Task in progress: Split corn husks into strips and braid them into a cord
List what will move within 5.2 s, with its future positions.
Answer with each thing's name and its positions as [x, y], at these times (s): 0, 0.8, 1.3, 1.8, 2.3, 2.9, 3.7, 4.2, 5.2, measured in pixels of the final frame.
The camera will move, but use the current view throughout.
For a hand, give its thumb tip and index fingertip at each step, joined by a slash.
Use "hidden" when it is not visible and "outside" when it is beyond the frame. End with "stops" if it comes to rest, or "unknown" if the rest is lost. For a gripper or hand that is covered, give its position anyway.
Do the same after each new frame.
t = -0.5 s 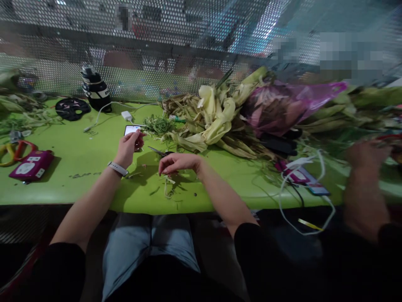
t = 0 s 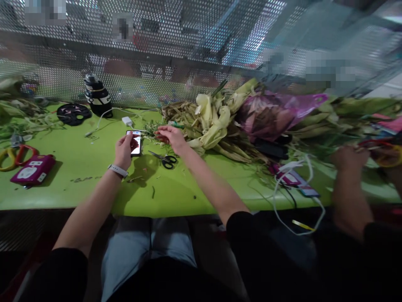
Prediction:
bunch of pale corn husks: [212, 134] [212, 134] [217, 134] [206, 132] [200, 125] [198, 128] [201, 135] [193, 133] [196, 133]
left hand: [133, 131]/[137, 137] [138, 133]/[143, 137] [146, 137]/[148, 141] [183, 146]/[183, 142] [192, 130]/[187, 128] [184, 133]/[178, 130] unknown
right hand: [159, 129]/[157, 126] [218, 123]/[215, 121] [213, 133]/[214, 135] [205, 128]/[202, 130] [192, 135]/[196, 129] [203, 130]/[204, 132] [224, 125]/[213, 131] [204, 134]/[209, 126] [214, 127]/[209, 132]

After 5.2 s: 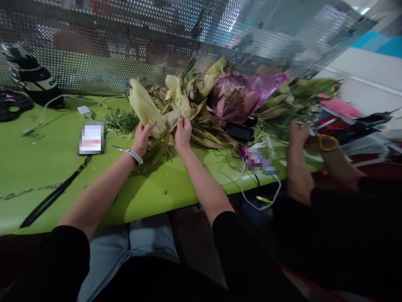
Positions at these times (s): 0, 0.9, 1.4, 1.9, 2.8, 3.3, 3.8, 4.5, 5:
bunch of pale corn husks: [158, 124] [158, 128] [159, 129] [160, 129] [169, 105] [166, 96] stops
single pale corn husk leaf: hidden hidden hidden hidden [222, 97] [148, 127] [126, 132] [117, 149] [117, 150]
left hand: [156, 121]/[151, 123] [160, 128]/[159, 128] unknown
right hand: [181, 116]/[177, 122] [169, 122]/[170, 125] [171, 120]/[172, 125] unknown

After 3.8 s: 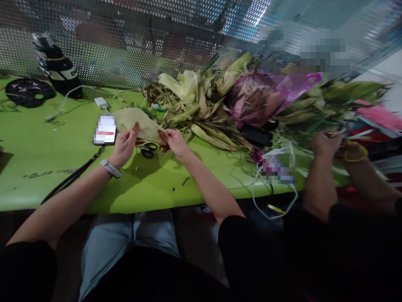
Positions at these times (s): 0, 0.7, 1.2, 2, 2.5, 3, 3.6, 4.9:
single pale corn husk leaf: [139, 124] [130, 141] [129, 141] [142, 148] [147, 154] [150, 151] [152, 149] [151, 147]
left hand: [144, 128]/[145, 138] [141, 138]/[141, 136] [139, 132]/[137, 132] [141, 133]/[139, 129] [152, 146]/[137, 138] [137, 139]/[141, 135] [149, 143]/[147, 143] [151, 148]/[147, 148]
right hand: [156, 131]/[162, 138] [148, 140]/[152, 140] [150, 142]/[155, 143] [153, 141]/[155, 137] [153, 136]/[155, 137] [159, 130]/[162, 131] [156, 135]/[159, 133] [150, 148]/[153, 146]

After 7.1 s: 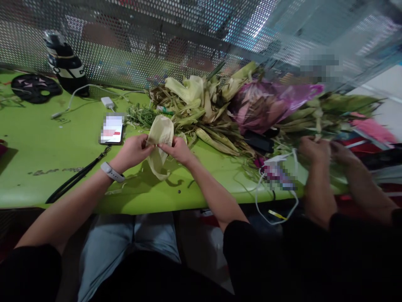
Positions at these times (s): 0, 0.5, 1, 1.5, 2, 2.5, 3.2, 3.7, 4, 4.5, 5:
single pale corn husk leaf: [159, 143] [159, 138] [157, 156] [164, 157] [167, 164] [165, 161] [180, 141] [177, 119] [227, 135] [164, 156] [155, 154]
left hand: [155, 147]/[153, 149] [153, 142]/[148, 149] [156, 139]/[153, 144] [156, 143]/[150, 148] [158, 145]/[151, 153] [157, 151]/[151, 160] [152, 143]/[147, 126] [119, 112]/[109, 91] [119, 117]/[117, 94] [148, 149]/[151, 135] [160, 150]/[156, 151]
right hand: [157, 146]/[158, 145] [156, 147]/[159, 145] [154, 152]/[155, 147] [160, 147]/[159, 146] [156, 151]/[160, 151] [160, 149]/[165, 150] [192, 118]/[187, 117] [235, 115]/[232, 112] unknown

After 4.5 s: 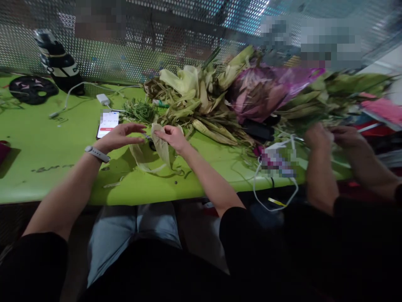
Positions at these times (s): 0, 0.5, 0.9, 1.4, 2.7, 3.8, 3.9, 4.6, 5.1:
black-handled scissors: [150, 142] [151, 142] [152, 142] [154, 143] [161, 136] stops
single pale corn husk leaf: [160, 149] [150, 147] [151, 144] [139, 134] [127, 148] [127, 147] [127, 147] [128, 148] [129, 151]
left hand: [144, 143]/[146, 129] [155, 143]/[152, 145] [154, 141]/[149, 145] [140, 127]/[137, 124] [142, 133]/[142, 136] [143, 135]/[143, 139] [143, 134]/[143, 139] [143, 135]/[143, 140] [145, 138]/[144, 143]
right hand: [153, 132]/[159, 136] [150, 134]/[156, 136] [149, 137]/[155, 138] [155, 137]/[159, 138] [161, 149]/[166, 139] [159, 145]/[167, 140] [159, 145]/[167, 140] [159, 146]/[167, 141] [159, 143]/[168, 139]

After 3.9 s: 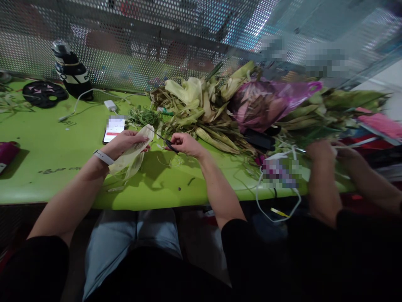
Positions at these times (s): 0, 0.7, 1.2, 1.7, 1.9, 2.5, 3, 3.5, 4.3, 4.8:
black-handled scissors: [165, 141] [165, 142] [167, 141] [167, 145] [167, 146] [169, 149] stops
single pale corn husk leaf: [133, 152] [134, 153] [135, 155] [143, 152] [149, 149] [157, 147] stops
left hand: [149, 140]/[149, 144] [149, 141]/[148, 145] [151, 144]/[150, 148] [153, 137]/[149, 137] [155, 138]/[150, 136] [158, 143]/[151, 145] [159, 146]/[151, 148] [157, 146]/[149, 149] [156, 148]/[150, 151] [153, 148]/[148, 152]
right hand: [164, 151]/[172, 147] [164, 152]/[172, 147] [164, 149]/[173, 145] [170, 149]/[173, 146] [171, 150]/[173, 147] [158, 142]/[163, 143] [156, 146]/[158, 146] [155, 147]/[159, 148] stops

